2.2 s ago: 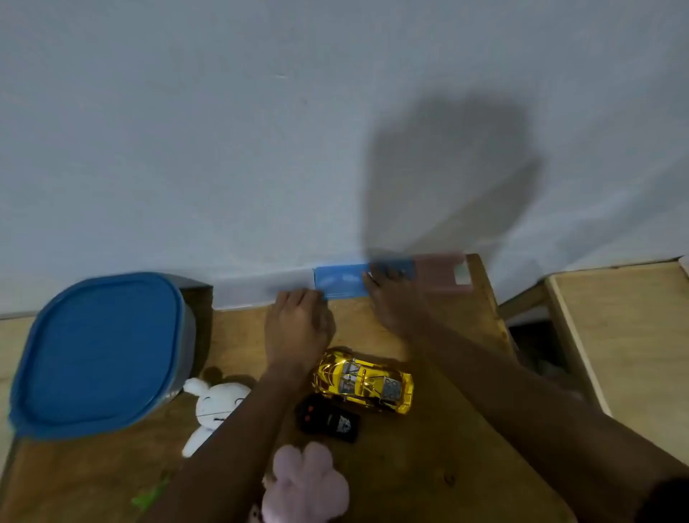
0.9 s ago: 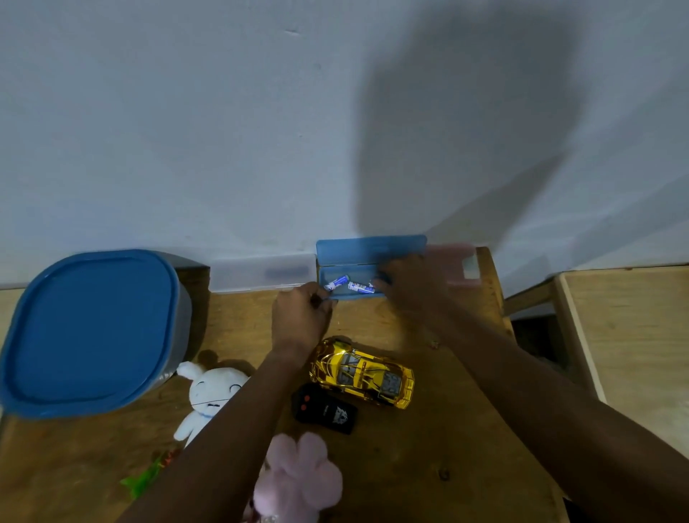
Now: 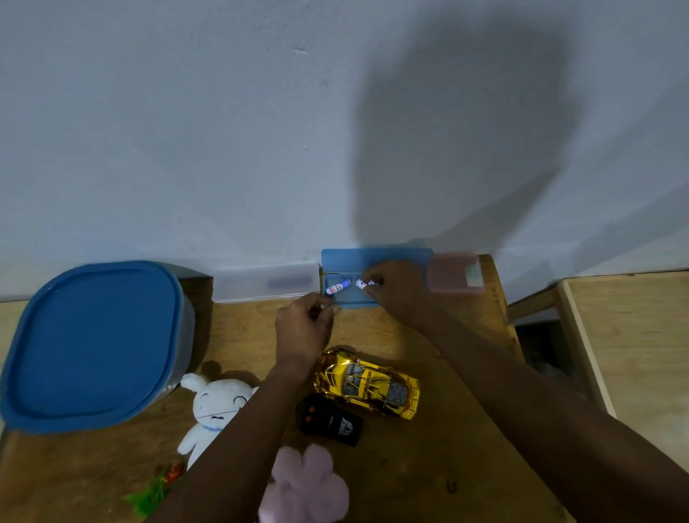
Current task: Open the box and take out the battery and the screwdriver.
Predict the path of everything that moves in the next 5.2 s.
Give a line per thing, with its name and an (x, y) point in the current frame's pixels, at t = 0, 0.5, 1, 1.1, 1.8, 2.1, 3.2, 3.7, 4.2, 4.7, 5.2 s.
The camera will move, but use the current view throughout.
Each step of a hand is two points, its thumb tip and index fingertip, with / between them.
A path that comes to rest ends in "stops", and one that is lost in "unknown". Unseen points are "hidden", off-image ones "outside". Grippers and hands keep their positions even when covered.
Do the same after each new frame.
blue and white AA battery: (338, 287) (334, 289) (337, 289) (339, 289) (378, 314) (379, 313) (379, 293) stops
blue and white AA battery: (365, 284) (338, 293) (338, 293) (340, 292) (379, 319) (375, 322) (376, 310) stops
blue and white AA battery: hidden hidden hidden hidden hidden (398, 316) (428, 313) stops
left hand: (334, 306)/(332, 301) (332, 306)/(332, 302) (331, 303)/(330, 301) (330, 304)/(328, 302) (331, 303)/(330, 304) (332, 302)/(331, 301) (334, 296)/(320, 291) (333, 304)/(330, 287) (328, 312)/(321, 286) (261, 307)/(229, 281) (249, 302)/(206, 280)
right hand: (363, 285)/(362, 282) (345, 295)/(330, 279) (343, 287)/(332, 275) (344, 290)/(331, 278) (373, 322)/(369, 308) (381, 316)/(378, 287) (408, 280)/(415, 261) (412, 298)/(411, 282) (402, 298)/(408, 283) (317, 301)/(314, 280) (277, 298)/(273, 273)

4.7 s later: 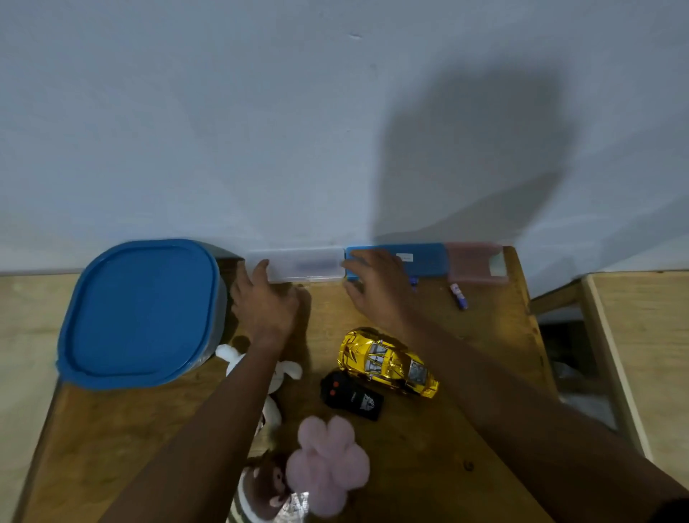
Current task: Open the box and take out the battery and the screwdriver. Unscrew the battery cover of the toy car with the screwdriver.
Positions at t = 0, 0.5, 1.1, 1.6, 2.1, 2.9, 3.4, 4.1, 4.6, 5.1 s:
clear plastic pencil case: (296, 265) (289, 265) (285, 267) (281, 270) (290, 270) (285, 264) stops
gold toy car: (388, 363) (388, 363) (388, 363) (388, 363) (388, 363) (388, 363) (403, 370) (404, 347) (354, 369) (340, 362)
small black-handled screwdriver: hidden hidden hidden hidden (297, 276) (368, 297) (442, 351) (436, 344) (408, 353) (398, 371)
left hand: (295, 288)/(266, 263) (284, 283)/(244, 261) (281, 282)/(237, 260) (278, 287)/(229, 257) (290, 291)/(273, 286) (334, 318)/(314, 306) (422, 349)/(383, 330) (388, 358)/(375, 315) (346, 358)/(370, 356) (327, 351)/(355, 353)
right hand: (348, 284)/(346, 264) (310, 280)/(307, 257) (329, 285)/(329, 281) (311, 287)/(321, 284) (300, 254)/(311, 255) (372, 308)/(366, 294) (443, 363)/(437, 353) (451, 362)/(437, 351) (409, 365)/(416, 346) (396, 357)/(397, 356)

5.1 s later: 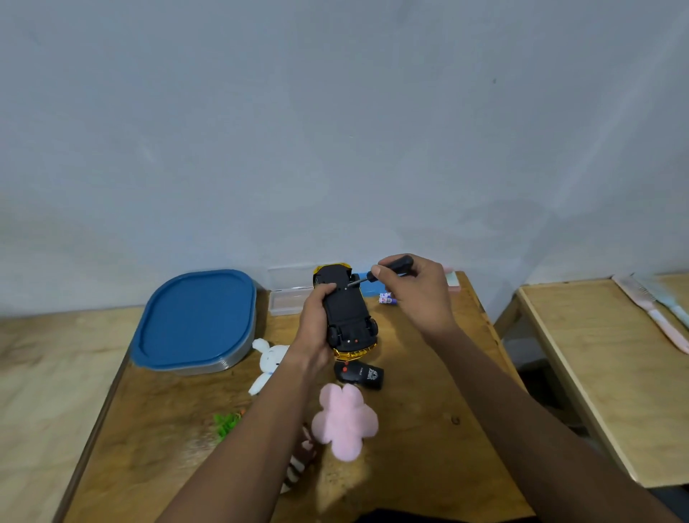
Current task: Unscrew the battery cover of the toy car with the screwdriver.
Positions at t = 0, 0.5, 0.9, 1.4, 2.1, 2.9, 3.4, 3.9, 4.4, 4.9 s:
left hand: (340, 286)/(355, 294) (338, 286)/(352, 291) (340, 285)/(351, 291) (351, 281)/(357, 284) (347, 287)/(357, 292) (340, 289)/(350, 289) (338, 289)/(349, 287) (340, 292)/(345, 287) stops
right hand: (378, 268)/(379, 269) (373, 265)/(372, 267) (374, 264)/(373, 267) (369, 247)/(384, 263) (374, 249)/(380, 264) (373, 263)/(364, 268) (368, 262)/(363, 248) (364, 256)/(369, 262) (364, 248)/(371, 253) (367, 246)/(373, 255)

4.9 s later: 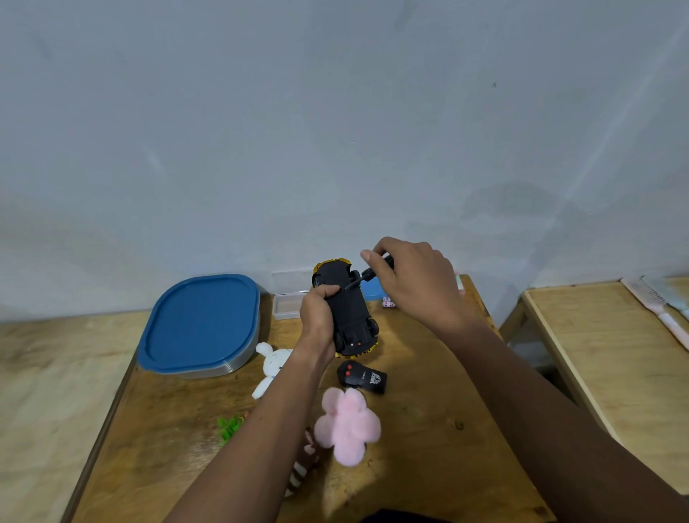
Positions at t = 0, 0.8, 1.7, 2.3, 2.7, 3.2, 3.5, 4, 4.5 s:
small black-handled screwdriver: (370, 273) (370, 270) (370, 274) (368, 281) (368, 279) (367, 272) (365, 265) stops
left hand: (338, 292)/(345, 290) (338, 291)/(345, 289) (338, 289)/(343, 287) (335, 285)/(347, 288) (339, 285)/(345, 284) (337, 284)/(340, 280) stops
right hand: (366, 251)/(373, 260) (372, 263)/(364, 237) (373, 262)/(367, 250) (371, 283)/(364, 277) (369, 260)/(380, 283) (359, 251)/(369, 253) (366, 257)/(354, 232) (360, 251)/(351, 225) (356, 245)/(352, 228)

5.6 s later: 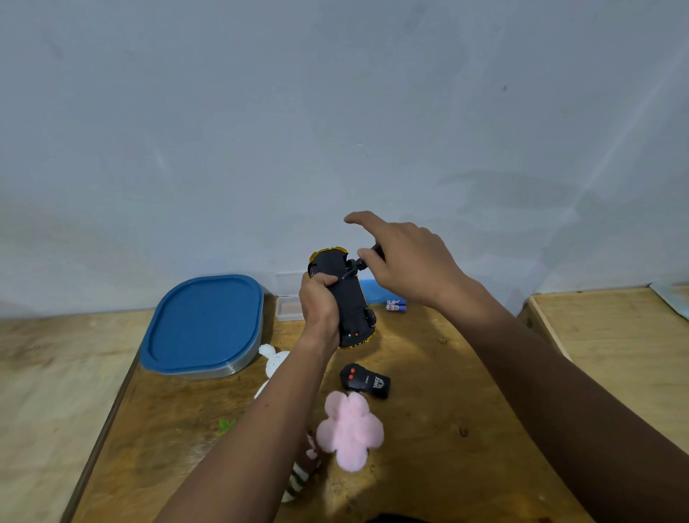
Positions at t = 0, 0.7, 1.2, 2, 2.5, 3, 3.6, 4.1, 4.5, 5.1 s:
small black-handled screwdriver: (361, 264) (361, 261) (366, 260) (366, 260) (360, 258) (363, 256) (366, 257) (365, 259) (371, 251) (371, 260)
left hand: (333, 283)/(334, 276) (337, 282)/(338, 274) (333, 272)/(338, 269) (335, 281)/(334, 271) (334, 278)/(330, 271) (336, 276)/(332, 269) (336, 280)/(333, 270) (341, 280)/(338, 270) (347, 281)/(344, 268) (340, 278)/(335, 268)
right hand: (366, 247)/(349, 220) (357, 238)/(361, 231) (366, 236)/(365, 239) (367, 230)/(366, 238) (364, 238)/(354, 219) (371, 249)/(353, 217) (367, 250)/(354, 227) (365, 237)/(359, 213) (367, 237)/(362, 195) (373, 242)/(376, 255)

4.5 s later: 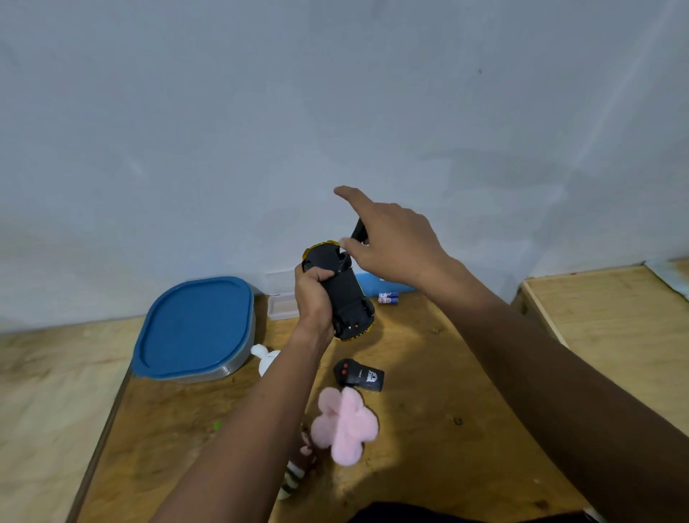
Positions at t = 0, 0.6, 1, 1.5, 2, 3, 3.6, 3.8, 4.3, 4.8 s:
gold toy car: (338, 291) (332, 290) (334, 291) (354, 301) (365, 309) (418, 365) (410, 366) (414, 368) stops
small black-handled screwdriver: (351, 247) (352, 256) (366, 272) (370, 260) (372, 271) (422, 329) (445, 332) (445, 334) (445, 338) (452, 341)
left hand: (332, 278)/(329, 265) (324, 276)/(320, 265) (323, 276)/(322, 273) (344, 280)/(350, 274) (357, 289)/(359, 277) (412, 345)/(413, 334) (403, 346)/(397, 342) (407, 347)/(400, 344) (408, 353)/(401, 347) (408, 353)/(402, 348)
right hand: (345, 233)/(338, 190) (352, 238)/(357, 250) (381, 272)/(364, 254) (364, 277)/(364, 275) (373, 285)/(368, 278) (423, 348)/(422, 324) (441, 352)/(446, 340) (442, 353)/(445, 341) (444, 354)/(445, 344) (453, 350)/(455, 345)

